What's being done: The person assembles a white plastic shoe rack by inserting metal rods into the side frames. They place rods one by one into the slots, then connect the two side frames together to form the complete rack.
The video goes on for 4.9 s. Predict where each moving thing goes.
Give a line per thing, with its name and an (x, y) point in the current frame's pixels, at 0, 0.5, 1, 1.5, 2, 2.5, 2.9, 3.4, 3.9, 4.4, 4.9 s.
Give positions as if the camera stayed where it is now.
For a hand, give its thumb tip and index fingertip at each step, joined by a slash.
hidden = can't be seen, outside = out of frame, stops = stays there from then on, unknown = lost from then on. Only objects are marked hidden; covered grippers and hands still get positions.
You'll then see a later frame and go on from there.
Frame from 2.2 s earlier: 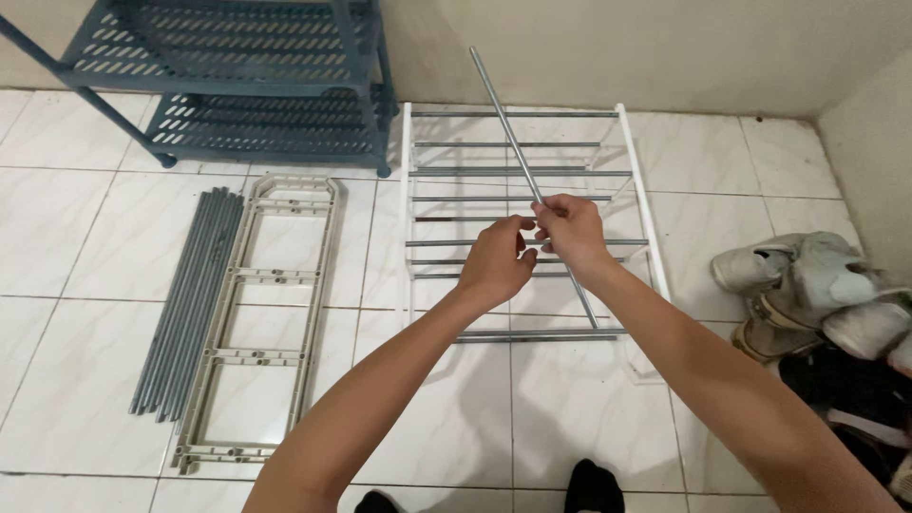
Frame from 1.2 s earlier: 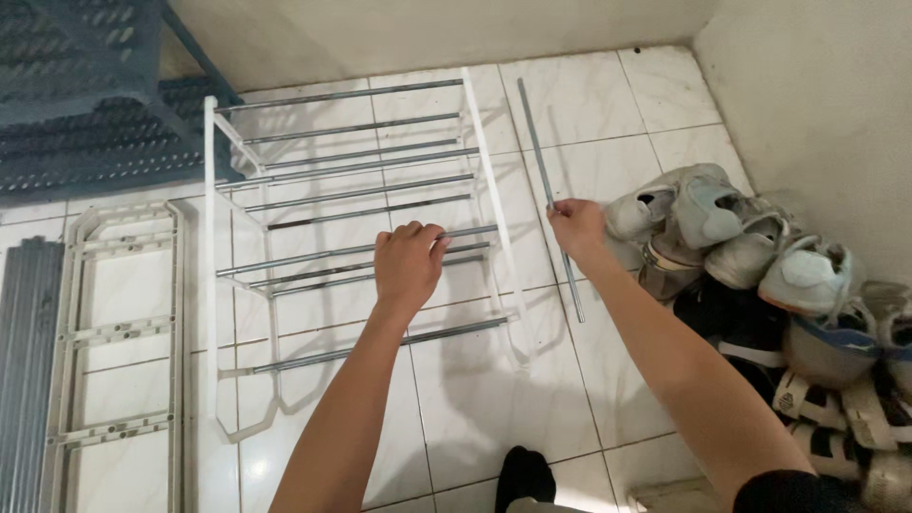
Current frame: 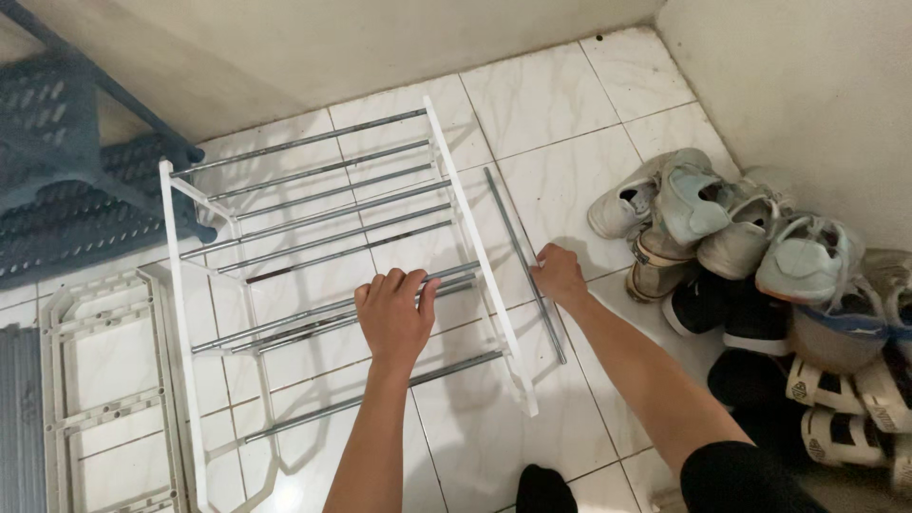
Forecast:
gray metal rod: (335, 306) (332, 311) (328, 316) (328, 316) (325, 316) (325, 318) (333, 313) (334, 315) (331, 316) (327, 320) (332, 325)
white shoe rack with metal rods: (339, 274) (341, 282) (341, 284) (337, 289) (339, 289) (342, 289) (345, 288) (345, 288) (343, 288) (334, 295) (334, 295)
left hand: (435, 279)/(424, 279) (434, 291)/(416, 278) (435, 282)/(423, 282) (440, 280)/(414, 288) (447, 288)/(418, 291) (447, 285)/(435, 282) (453, 283)/(425, 282) (450, 286)/(423, 293) (452, 286)/(424, 292) (382, 315)/(375, 288) (274, 344)/(261, 312)
right hand: (533, 269)/(541, 260) (469, 281)/(482, 221) (470, 274)/(468, 255) (481, 275)/(481, 272) (482, 278)/(483, 275) (480, 275)/(484, 273) (480, 275)/(482, 275) (483, 281)/(483, 276) (478, 275)/(480, 275) (460, 293)/(474, 234) (314, 337)/(291, 303)

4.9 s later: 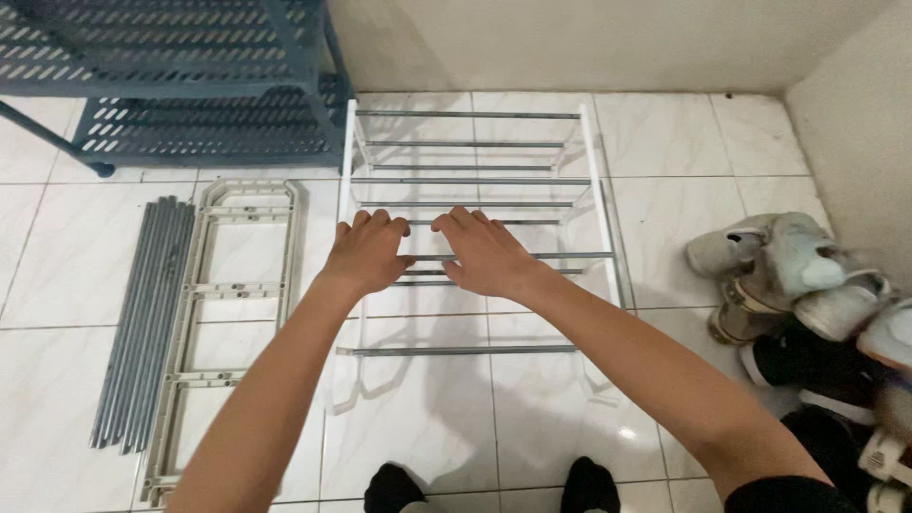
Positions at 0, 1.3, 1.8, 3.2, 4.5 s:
gray metal rod: (477, 256) (484, 246) (479, 244) (528, 231) (625, 172)
white shoe rack with metal rods: (470, 239) (477, 229) (478, 230) (474, 229) (499, 247)
left hand: (408, 265)/(402, 235) (351, 259)/(342, 231) (353, 258)/(343, 231) (347, 261)/(338, 231) (606, 230)/(590, 243)
right hand: (450, 266)/(439, 231) (365, 250)/(363, 251) (373, 255)/(376, 249) (432, 243)/(428, 247) (616, 210)/(625, 190)

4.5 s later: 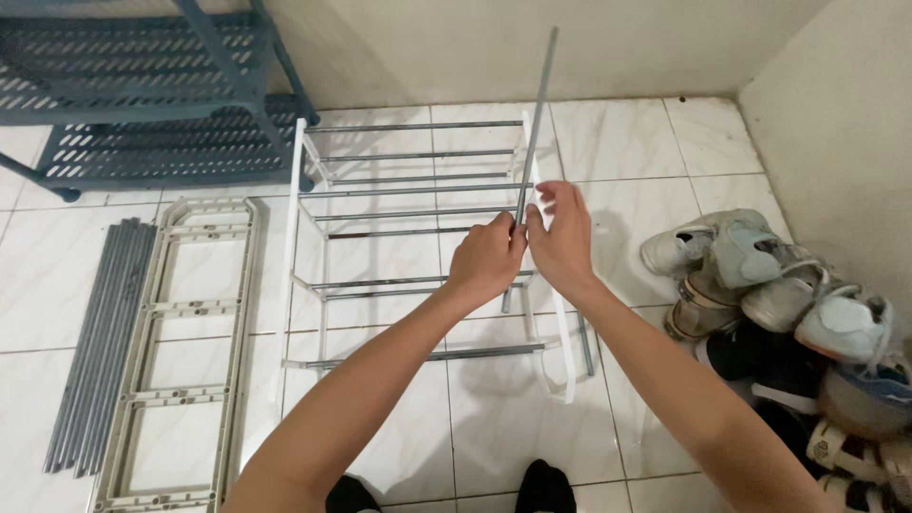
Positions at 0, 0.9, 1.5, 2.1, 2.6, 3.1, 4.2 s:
gray metal rod: (529, 170) (580, 269) (576, 274) stops
white shoe rack with metal rods: (425, 249) (424, 240) (425, 246) (429, 245) (416, 248) (425, 276) (396, 318)
left hand: (523, 226)/(513, 240) (572, 273)/(577, 261) (573, 282)/(580, 269) (579, 275)/(578, 256) (465, 272)/(454, 273) (457, 311)/(454, 311) (460, 277)/(456, 265)
right hand: (533, 207)/(540, 188) (588, 266)/(594, 268) (575, 292)/(584, 292) (570, 291)/(582, 295) (559, 223)/(542, 230) (537, 247)/(559, 212) (515, 270)/(513, 266)

